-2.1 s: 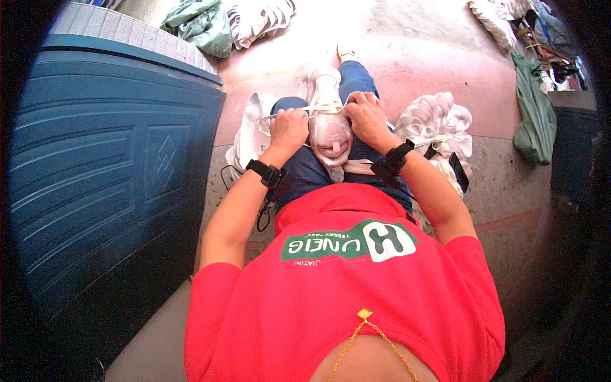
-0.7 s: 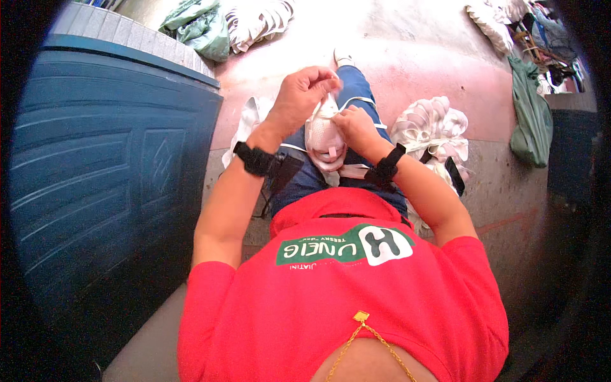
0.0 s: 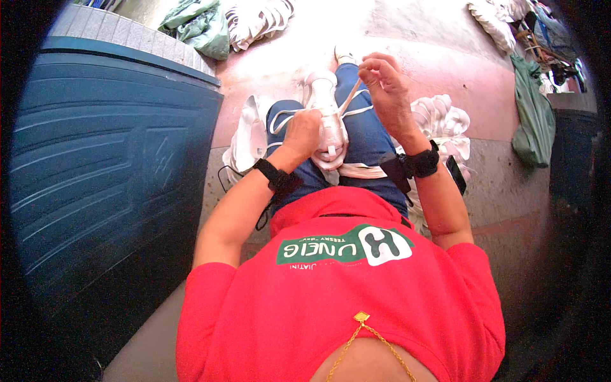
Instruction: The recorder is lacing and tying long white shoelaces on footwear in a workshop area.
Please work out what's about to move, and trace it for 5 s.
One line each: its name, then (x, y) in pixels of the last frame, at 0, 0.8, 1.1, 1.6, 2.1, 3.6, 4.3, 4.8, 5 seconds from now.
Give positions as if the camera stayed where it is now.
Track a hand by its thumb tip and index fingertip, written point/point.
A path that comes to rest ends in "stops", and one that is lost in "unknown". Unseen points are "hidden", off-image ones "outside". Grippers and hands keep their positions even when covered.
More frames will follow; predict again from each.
long white shoelace: (340, 111) (328, 115) (328, 115) (333, 117) (336, 113) (327, 111) (317, 116) stops
left hand: (319, 121)/(317, 122) (317, 125)/(316, 126) (322, 121)/(324, 118) (322, 123)/(325, 113) (328, 128)/(330, 124) (318, 123)/(322, 111) (259, 98)/(261, 96) (131, 126)/(135, 125) (174, 110)/(174, 108)
right hand: (362, 71)/(363, 73) (337, 118)/(336, 113) (337, 119)/(335, 111) (344, 117)/(340, 110) (349, 106)/(345, 110) (339, 113)/(334, 106) (356, 97)/(355, 98) (345, 120)/(343, 118) (344, 133)/(344, 127)

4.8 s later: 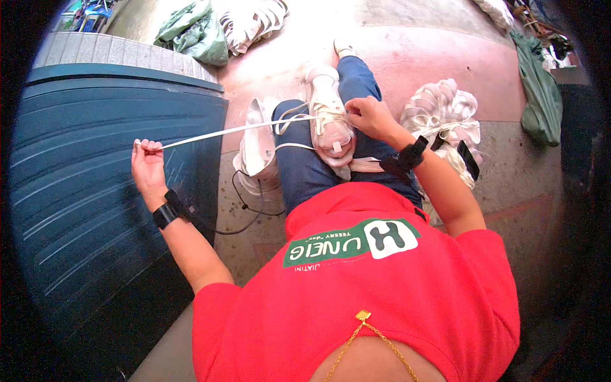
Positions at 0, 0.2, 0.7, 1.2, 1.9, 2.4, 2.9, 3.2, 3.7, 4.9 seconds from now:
long white shoelace: (320, 117) (323, 115) (330, 118) (333, 118) (328, 119) (330, 117) (331, 116) (339, 111) (334, 112) (349, 113)
left hand: (137, 140)/(141, 140) (178, 121)/(178, 118) (303, 105)/(299, 102) (310, 109)/(302, 109) (213, 112)/(215, 107) (309, 127)/(306, 127) (309, 128)/(306, 128) (316, 121)/(313, 121) (315, 127)/(311, 128) (343, 121)/(338, 118)
right hand: (351, 114)/(349, 112) (351, 128)/(351, 121) (359, 126)/(363, 126) (521, 135)/(518, 121) (458, 109)/(453, 111) (361, 124)/(358, 121) (360, 118)/(359, 115) (363, 119)/(362, 113) (355, 125)/(354, 121) (357, 121)/(358, 121)

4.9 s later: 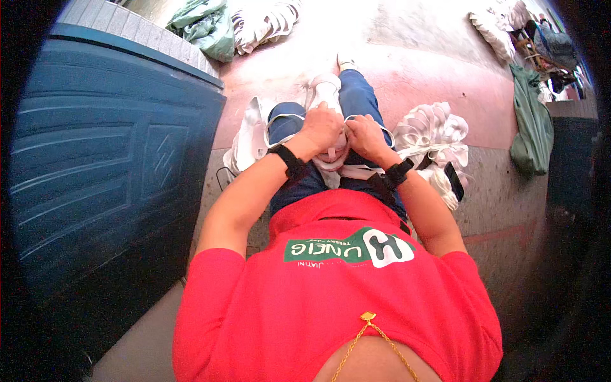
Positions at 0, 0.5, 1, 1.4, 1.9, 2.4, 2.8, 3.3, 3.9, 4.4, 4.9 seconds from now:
pink and white shoe upper: (330, 134) (328, 132) (330, 135) (328, 126) (325, 124) (325, 121) (329, 129) stops
long white shoelace: (344, 121) (339, 114) (357, 116) (337, 124) (318, 123) (316, 117) (328, 118) (353, 116) (328, 126) stops
left hand: (337, 128)/(333, 124) (339, 110)/(333, 108) (355, 111)/(351, 110) (309, 122)/(308, 119) (309, 118)/(306, 114) (310, 121)/(305, 114) (302, 115)/(307, 110) (354, 128)/(360, 124) (269, 108)/(273, 107) (303, 138)/(303, 140) (302, 133)/(299, 137)
right hand: (351, 130)/(351, 130) (345, 134)/(344, 131) (410, 74)/(415, 70) (411, 57)/(396, 69) (321, 131)/(319, 138) (315, 130)/(318, 131) (398, 97)/(387, 105) (455, 66)/(442, 65) (362, 137)/(360, 134) (354, 133)/(355, 132) (352, 131)/(353, 130)

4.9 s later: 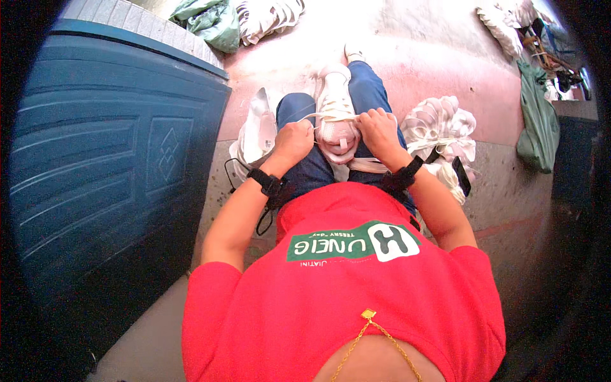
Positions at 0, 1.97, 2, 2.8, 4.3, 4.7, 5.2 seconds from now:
pink and white shoe upper: (337, 119) (339, 117) (339, 118) (351, 115) hidden hidden hidden
long white shoelace: (335, 117) (340, 114) (342, 110) (353, 112) hidden hidden hidden
pink and white shoe upper: (255, 129) (255, 129) (255, 129) (266, 131) (326, 119) (340, 115) (327, 119)
left hand: (310, 126)/(307, 130) (337, 127)/(333, 126) (340, 122)/(335, 122) (259, 143)/(253, 142) (294, 162)/(293, 140) (328, 162)/(326, 149) (304, 160)/(302, 151)
right hand: (360, 124)/(362, 124) (355, 125)/(355, 122) (356, 122)/(355, 119) (416, 125)/(422, 115) (366, 97)/(353, 92) (368, 103)/(355, 103) (345, 133)/(330, 141)

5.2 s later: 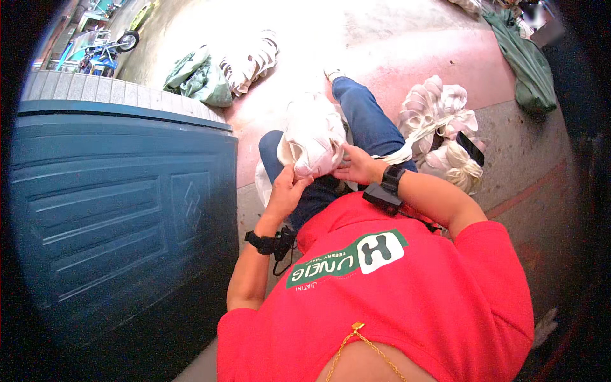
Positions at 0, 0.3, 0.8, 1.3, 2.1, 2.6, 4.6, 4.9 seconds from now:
pink and white shoe upper: (316, 137) (318, 132) (316, 137) (323, 138) (326, 142) (324, 135) (328, 143) (328, 144)
long white shoelace: hidden hidden hidden hidden hidden (375, 167) (321, 123) (322, 124)
left hand: (307, 176)/(304, 170) (325, 176)/(325, 162) (313, 148)/(301, 149) (324, 156)/(316, 160) (322, 155)/(312, 157) (370, 165)/(366, 163) (319, 124)/(315, 125) (319, 124)/(314, 126)
right hand: (340, 144)/(331, 156) (341, 143)/(337, 152) (335, 141)/(338, 126) (340, 151)/(344, 132) (340, 147)/(341, 136) (378, 163)/(376, 160) (328, 118)/(331, 120) (328, 119)/(332, 122)

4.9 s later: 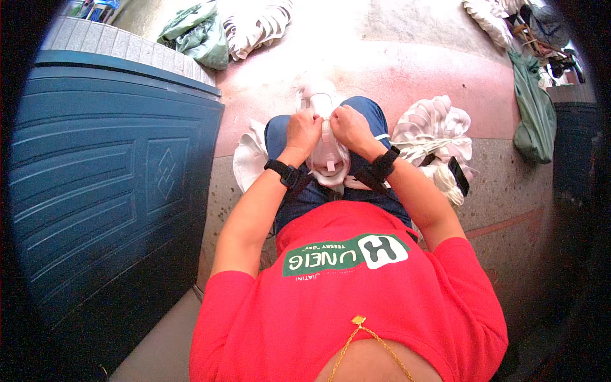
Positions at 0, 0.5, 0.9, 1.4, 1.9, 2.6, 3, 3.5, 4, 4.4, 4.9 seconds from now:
left hand: (322, 118)/(316, 119) (321, 116)/(315, 116) (313, 120)/(310, 112) (305, 124)/(306, 122) (103, 220)/(101, 217) (270, 111)/(271, 104) (329, 120)/(331, 124) (329, 119)/(331, 121) (319, 115)/(320, 112) (334, 124)/(325, 124) (331, 130)/(324, 131)
right hand: (334, 117)/(337, 119) (332, 115)/(335, 119) (328, 116)/(325, 115) (330, 124)/(331, 114) (434, 111)/(430, 109) (482, 86)/(478, 80) (348, 126)/(346, 127) (342, 115)/(345, 119) (338, 119)/(341, 117) (341, 126)/(343, 123) (340, 132)/(338, 127)

